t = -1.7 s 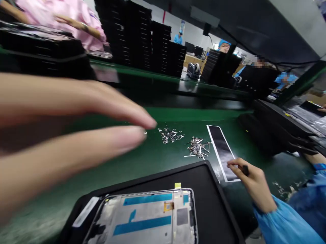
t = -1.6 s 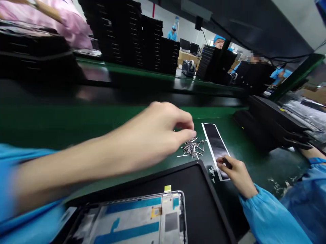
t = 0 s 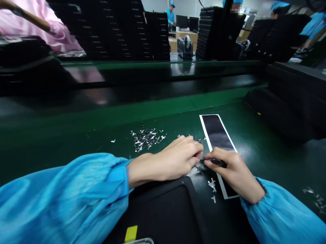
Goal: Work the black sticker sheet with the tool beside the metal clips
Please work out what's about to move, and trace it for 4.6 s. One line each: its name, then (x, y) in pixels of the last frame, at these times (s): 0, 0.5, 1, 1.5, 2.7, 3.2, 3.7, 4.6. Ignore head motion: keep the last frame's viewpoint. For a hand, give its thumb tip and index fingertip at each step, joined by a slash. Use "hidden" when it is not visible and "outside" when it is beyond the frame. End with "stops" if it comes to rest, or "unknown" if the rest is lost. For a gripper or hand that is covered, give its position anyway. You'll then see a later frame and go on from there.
black tweezers: (218, 162) (256, 224) (280, 199) (321, 227) (294, 206) (304, 228) (301, 229) (303, 231)
left hand: (199, 158)/(197, 165) outside/(237, 232) (227, 242)/(235, 241) (245, 233)/(243, 224) (236, 233)/(240, 219) (232, 235)/(243, 232) unknown
right hand: (206, 161)/(203, 166) (254, 225)/(254, 233) (264, 201)/(264, 210) (290, 232)/(276, 215) (266, 199)/(267, 199) (268, 216)/(268, 217) (266, 216)/(267, 217) (264, 216)/(265, 218)

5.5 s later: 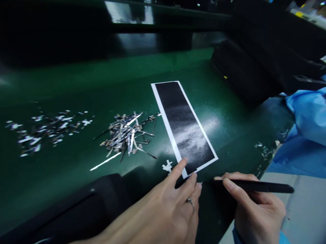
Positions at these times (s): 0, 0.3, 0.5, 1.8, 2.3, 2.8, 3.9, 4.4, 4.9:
black tweezers: (251, 186) (249, 185) (250, 188) (253, 192) (255, 193) (257, 194) (255, 193) (269, 196) (198, 197)
right hand: (225, 179)/(225, 180) (226, 179)/(224, 180) (226, 181)/(225, 180) (222, 184)/(224, 184) (222, 186)/(224, 184) (224, 184)/(227, 183) (224, 184)/(225, 184) (237, 187)/(233, 183) (216, 193)/(207, 204)

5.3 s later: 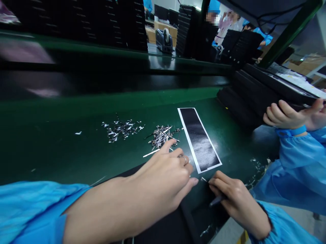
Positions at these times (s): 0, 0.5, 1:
black tweezers: (216, 201) (200, 194) (232, 175)
small thin metal clip: (204, 180) (199, 178) (186, 175)
left hand: (194, 178)/(186, 179) (185, 171)/(180, 177) (188, 182)/(185, 213)
right hand: (218, 187)/(211, 193) (211, 181)/(205, 186) (189, 178)/(189, 184)

